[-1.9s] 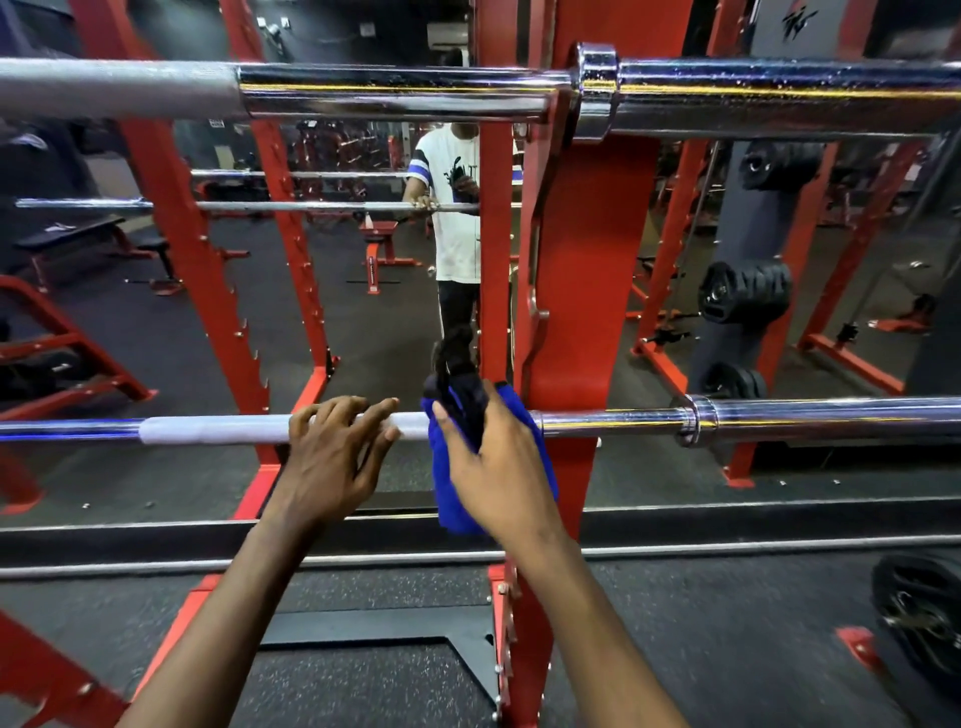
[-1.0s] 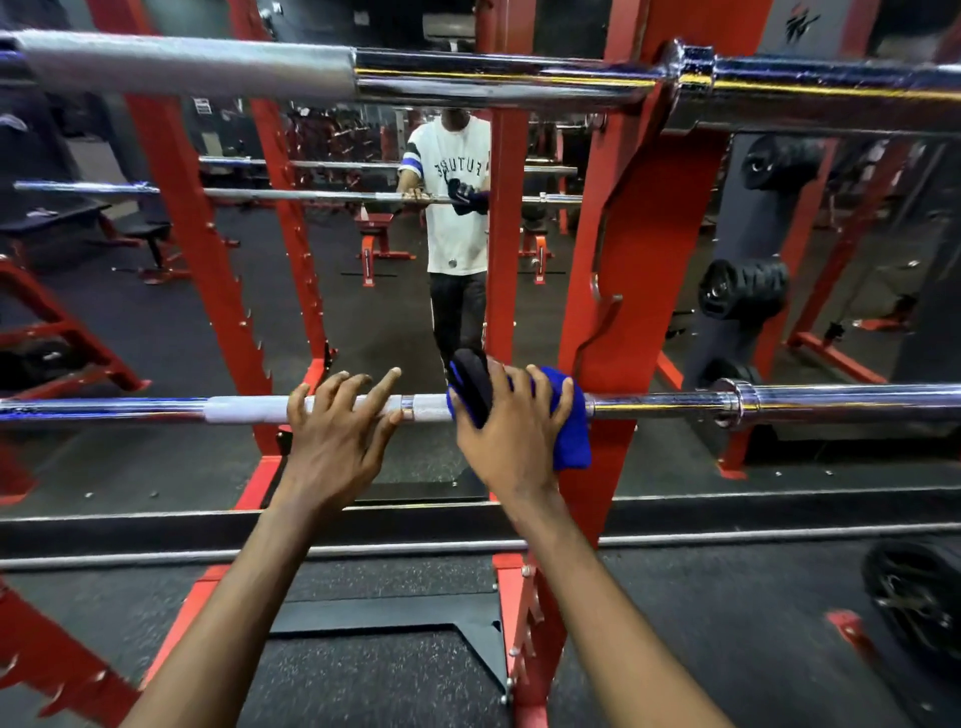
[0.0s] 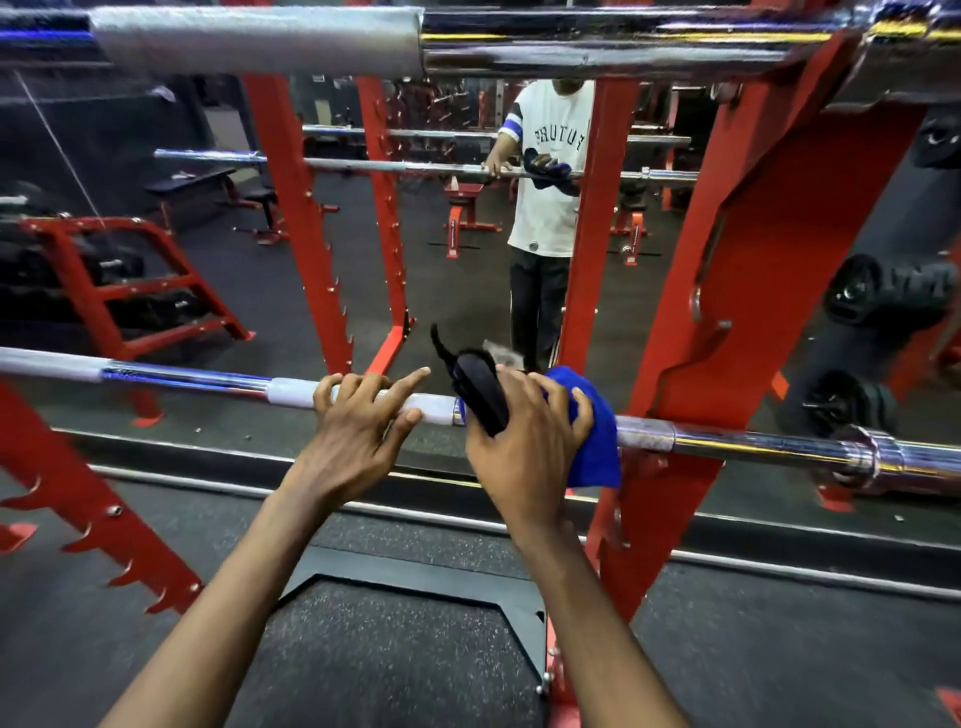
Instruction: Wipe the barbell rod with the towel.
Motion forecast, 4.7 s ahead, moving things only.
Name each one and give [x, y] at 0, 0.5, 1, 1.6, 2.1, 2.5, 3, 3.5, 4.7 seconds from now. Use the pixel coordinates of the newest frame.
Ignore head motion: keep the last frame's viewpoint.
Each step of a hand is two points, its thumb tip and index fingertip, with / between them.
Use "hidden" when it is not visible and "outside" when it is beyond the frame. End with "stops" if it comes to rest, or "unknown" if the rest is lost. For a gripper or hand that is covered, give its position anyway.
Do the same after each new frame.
blue and black towel: [533, 417] [539, 429] [530, 445] [458, 452] [434, 428] [389, 410] [378, 403] [407, 405] [310, 394]
left hand: [412, 404]/[421, 372] [395, 409]/[407, 378] [357, 406]/[375, 375] [356, 402]/[370, 379] [319, 405]/[339, 378] [279, 392]/[298, 375] [268, 389]/[292, 373] [253, 393]/[271, 369] [189, 387]/[221, 361]
right hand: [472, 413]/[489, 380] [478, 432]/[501, 391] [514, 435]/[591, 438] [472, 439]/[465, 420] [414, 417]/[468, 400] [354, 394]/[407, 362] [331, 375]/[370, 373] [360, 385]/[405, 366] [266, 391]/[303, 360]

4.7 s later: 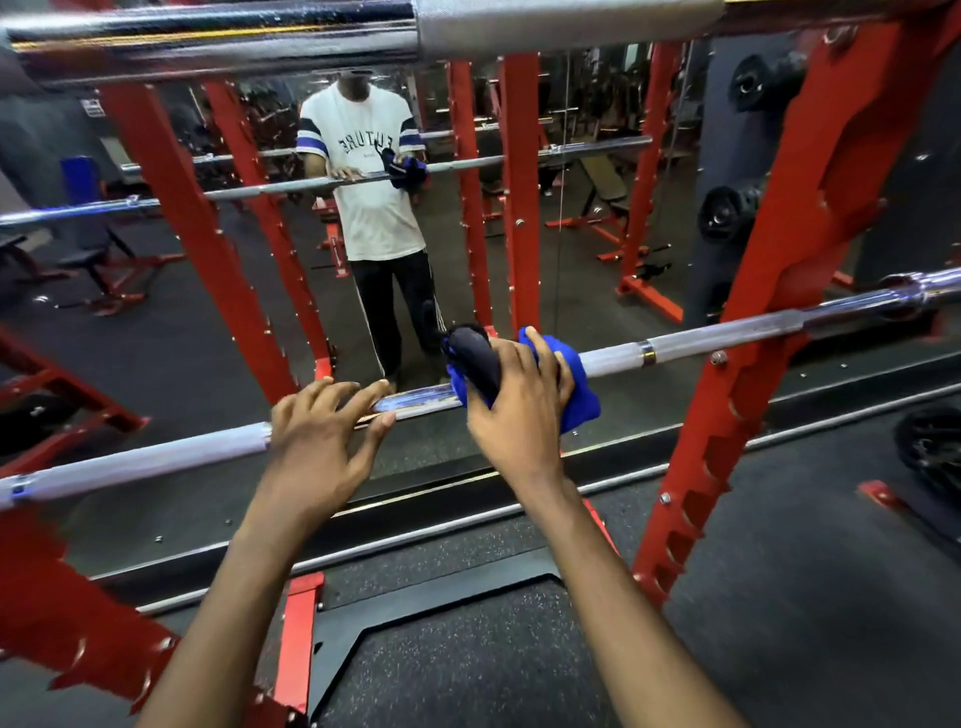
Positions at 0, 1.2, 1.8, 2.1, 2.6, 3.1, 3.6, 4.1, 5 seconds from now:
blue and black towel: [518, 378] [441, 416] [403, 419] [404, 452] [349, 418] [284, 429] [311, 426] [279, 432] [213, 464]
left hand: [379, 417]/[377, 387] [267, 441]/[278, 407] [241, 444]/[253, 405] [217, 453]/[220, 413] [204, 454]/[211, 411] [160, 461]/[161, 414] [127, 465]/[134, 431] [85, 468]/[92, 443] [38, 485]/[56, 458]
right hand: [475, 390]/[491, 352] [407, 434]/[457, 392] [438, 423]/[424, 402] [437, 432]/[408, 426] [297, 432]/[320, 389] [225, 446]/[262, 410] [236, 435]/[286, 404] [210, 445]/[260, 415] [176, 504]/[207, 430]

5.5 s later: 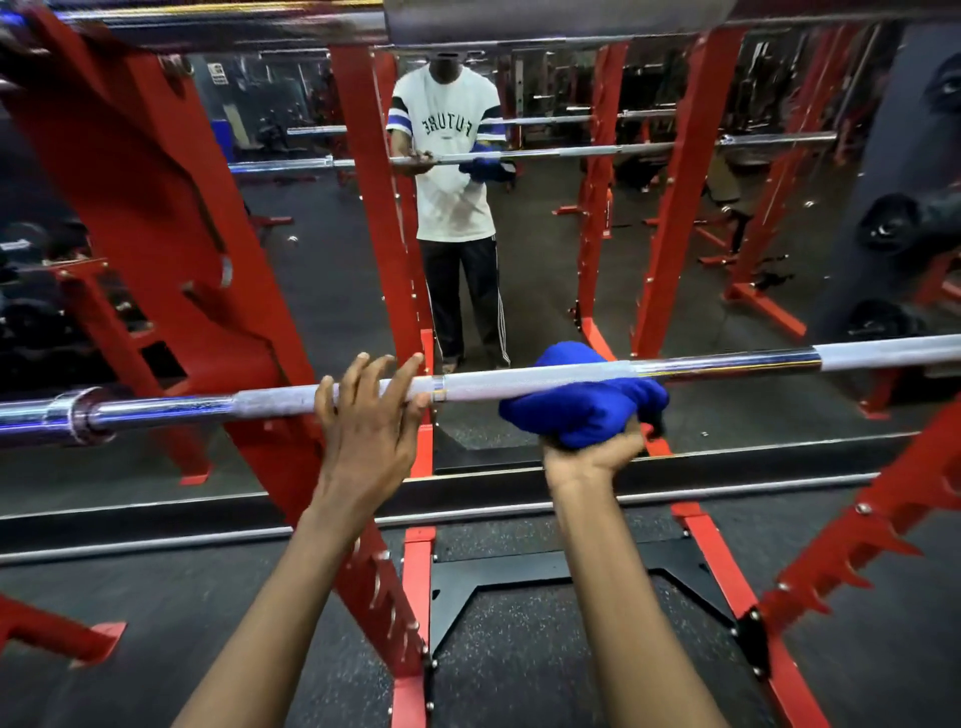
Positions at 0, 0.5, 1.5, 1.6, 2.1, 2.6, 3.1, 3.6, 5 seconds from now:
blue and black towel: [583, 399] [559, 397] [431, 397] [450, 389] [328, 404] [305, 397] [287, 417] [167, 427] [145, 438]
left hand: [413, 395]/[407, 361] [363, 398]/[356, 371] [231, 421]/[232, 377] [223, 422]/[225, 375] [193, 418]/[175, 384] [184, 415]/[181, 393] [167, 408]/[171, 393] [25, 401]/[71, 384] outside/[15, 407]
right hand: [626, 403]/[606, 383] [538, 388]/[570, 378] [389, 399]/[420, 362] [403, 380]/[440, 357] [296, 435]/[293, 390] [259, 429]/[268, 392] [238, 420]/[252, 379] [111, 443]/[143, 406] [109, 446]/[142, 400]

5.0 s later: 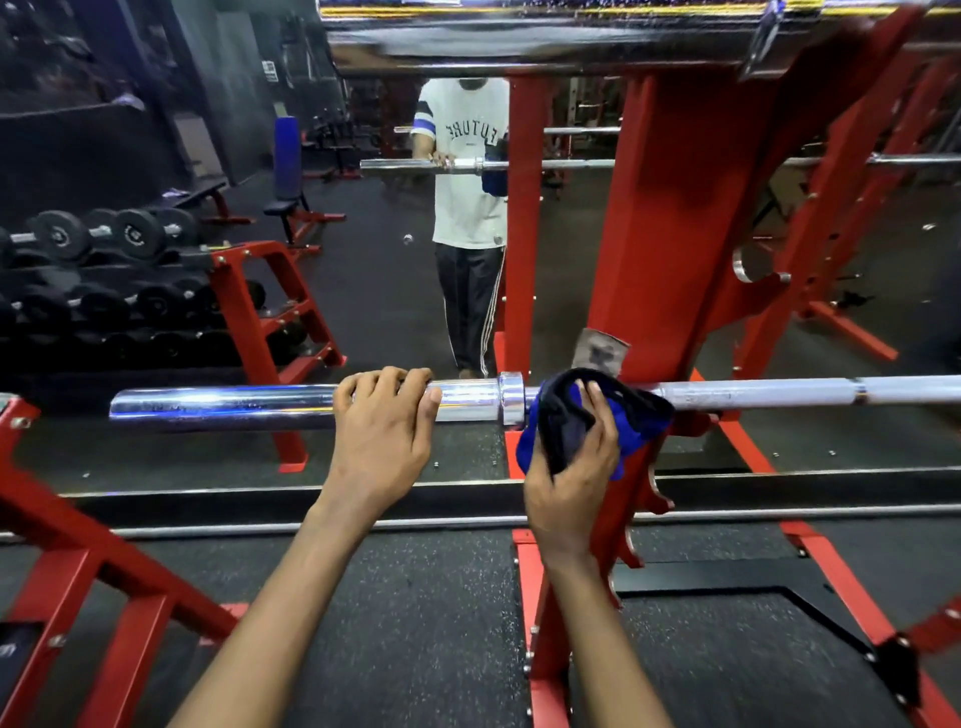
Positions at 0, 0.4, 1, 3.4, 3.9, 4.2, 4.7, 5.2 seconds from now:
blue and black towel: [589, 423] [547, 420] [478, 414] hidden [406, 428] [402, 398] [361, 401] [291, 408]
left hand: [424, 387]/[421, 386] [424, 389]/[422, 387] [409, 406]/[410, 380] [213, 396]/[232, 383] [179, 401]/[202, 381] [160, 408]/[183, 375] [142, 406]/[154, 360] [133, 412]/[163, 376]

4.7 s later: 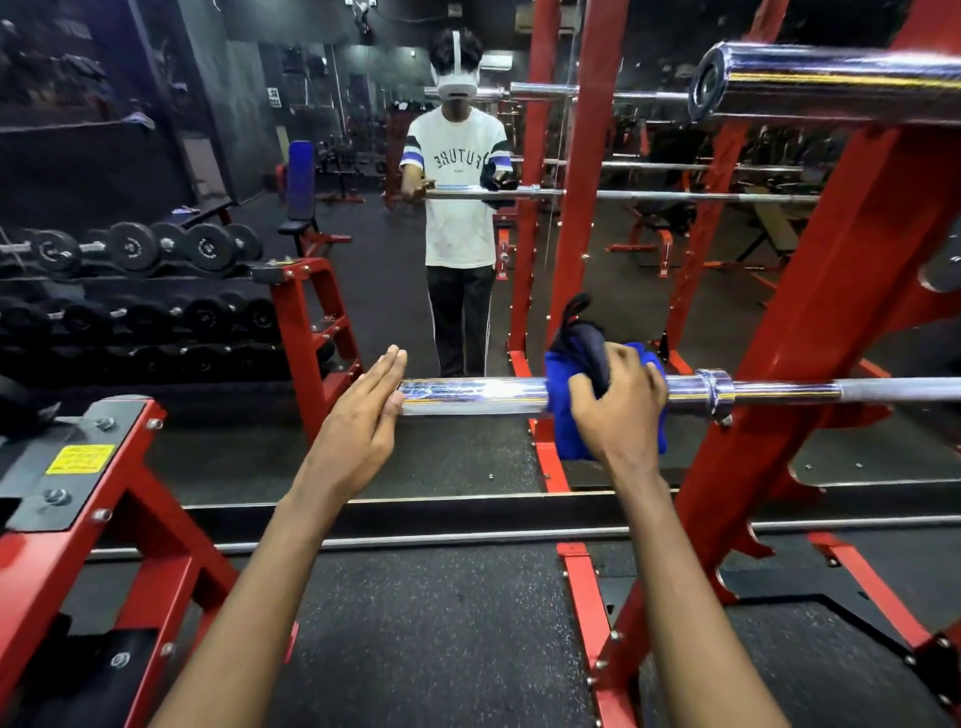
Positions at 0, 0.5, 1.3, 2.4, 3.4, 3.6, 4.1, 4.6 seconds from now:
blue and black towel: [601, 390] [539, 397] [482, 393] [446, 423] [506, 403] [514, 403] [735, 263] [824, 94]
left hand: [398, 394]/[402, 353] [396, 399]/[405, 368] [367, 399]/[390, 367] [374, 387]/[394, 367] [390, 394]/[411, 378] [389, 394]/[414, 376] [542, 252]/[562, 210] [726, 66]/[743, 42]
right hand: [592, 376]/[594, 366] [515, 397]/[523, 371] [449, 373]/[480, 358] [470, 430]/[448, 405] [494, 387]/[545, 397] [512, 380]/[553, 385] [754, 223]/[780, 243] [831, 33]/[854, 51]

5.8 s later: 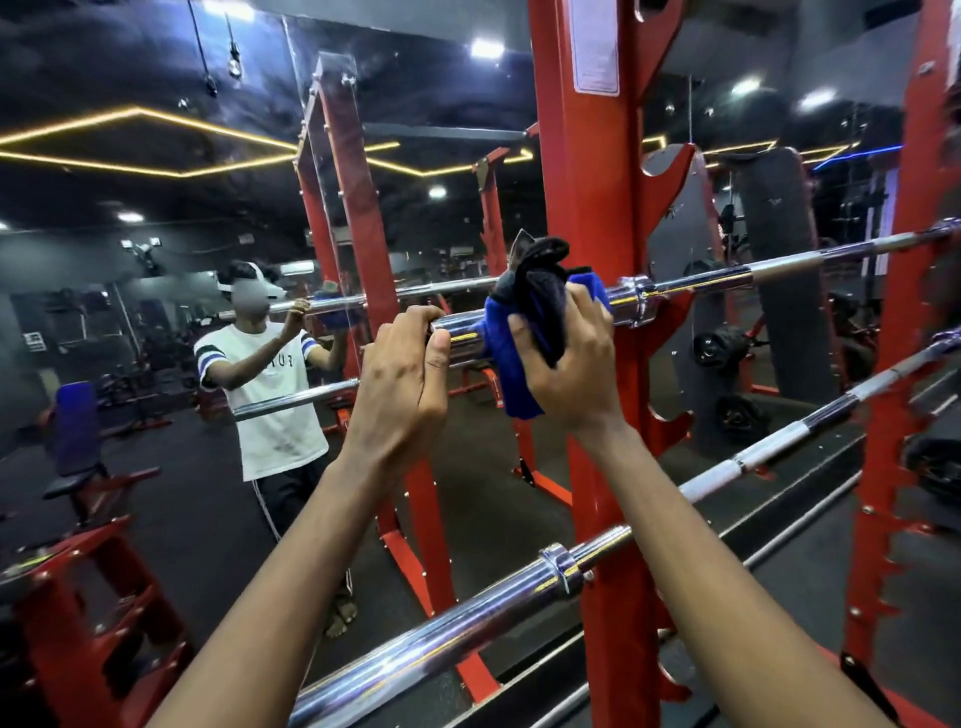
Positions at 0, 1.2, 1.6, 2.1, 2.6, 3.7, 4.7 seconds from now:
blue and black towel: [541, 327] [592, 342] [520, 367] [529, 374] [568, 305] [742, 265] [700, 281]
left hand: [439, 332]/[447, 327] [443, 330]/[452, 327] [439, 331]/[449, 321] [436, 331]/[447, 324] [441, 325]/[457, 327] [613, 300]/[602, 287] [670, 295]/[654, 299]
right hand: [525, 307]/[536, 295] [638, 320]/[598, 306] [529, 327]/[483, 333] [573, 349]/[543, 348] [544, 272]/[581, 242] [729, 261]/[717, 214] [696, 265]/[692, 249]

